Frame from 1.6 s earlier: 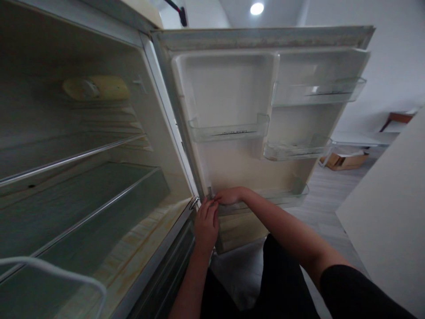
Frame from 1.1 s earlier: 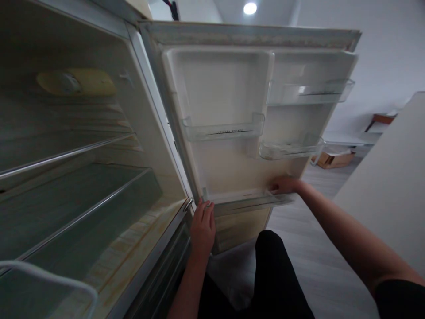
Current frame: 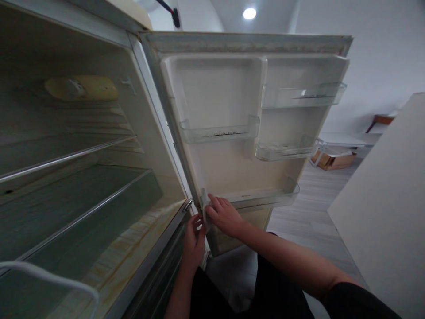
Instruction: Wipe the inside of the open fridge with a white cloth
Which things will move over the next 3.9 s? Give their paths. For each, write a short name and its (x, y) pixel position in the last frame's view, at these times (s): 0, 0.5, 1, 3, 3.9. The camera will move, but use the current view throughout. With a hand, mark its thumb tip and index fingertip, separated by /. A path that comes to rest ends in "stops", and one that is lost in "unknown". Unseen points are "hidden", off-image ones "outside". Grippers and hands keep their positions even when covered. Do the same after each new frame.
white cloth: (207, 222) (205, 239) (231, 223) (298, 195) (210, 244)
left hand: (203, 224)/(200, 215) (199, 217)/(197, 209) (230, 200)/(225, 195) (229, 204)/(219, 211) (225, 206)/(218, 213)
right hand: (209, 217)/(207, 210) (204, 208)/(205, 207) (231, 202)/(230, 199) (294, 194)/(289, 190) (219, 210)/(214, 211)

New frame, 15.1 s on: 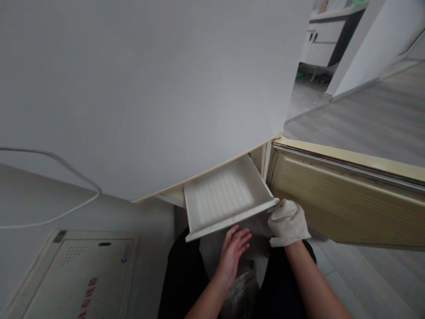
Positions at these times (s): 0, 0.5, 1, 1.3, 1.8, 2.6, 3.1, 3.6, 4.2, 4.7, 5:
white cloth: hidden hidden (209, 195) (208, 194) (229, 182) (229, 191) (216, 191) (216, 194) (234, 187) (219, 191) (219, 196)
left hand: (237, 233)/(238, 227) (213, 232)/(207, 223) (210, 230)/(203, 216) (210, 227)/(200, 211) (207, 223)/(198, 213) (208, 224)/(200, 214) (208, 224)/(199, 212) (204, 223)/(197, 212) (201, 221)/(195, 212) (200, 231)/(190, 213) (198, 225)/(190, 212)

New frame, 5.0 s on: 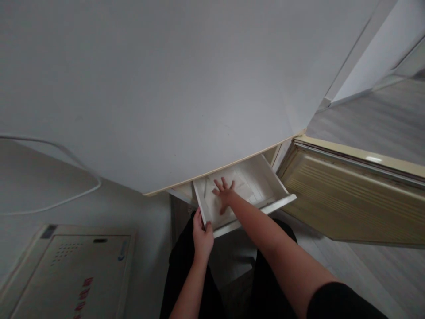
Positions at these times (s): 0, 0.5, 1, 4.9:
white cloth: (227, 192) (244, 183) (220, 193) hidden
left hand: (209, 221)/(200, 208) (209, 220)/(200, 209) (209, 220)/(200, 209) (205, 219)/(206, 217)
right hand: (215, 208)/(212, 191) (247, 213)/(239, 179) (212, 220)/(211, 202) unknown

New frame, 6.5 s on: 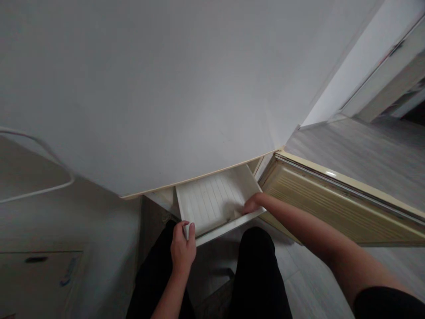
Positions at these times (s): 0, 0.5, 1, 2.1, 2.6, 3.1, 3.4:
white cloth: (235, 214) (199, 233) hidden (260, 202) (185, 238) (271, 201) (266, 218)
left hand: (191, 225)/(188, 224) (189, 225)/(179, 216) (188, 225)/(183, 217) (189, 226)/(183, 217) unknown
right hand: (247, 215)/(252, 217) (197, 240)/(199, 239) unknown

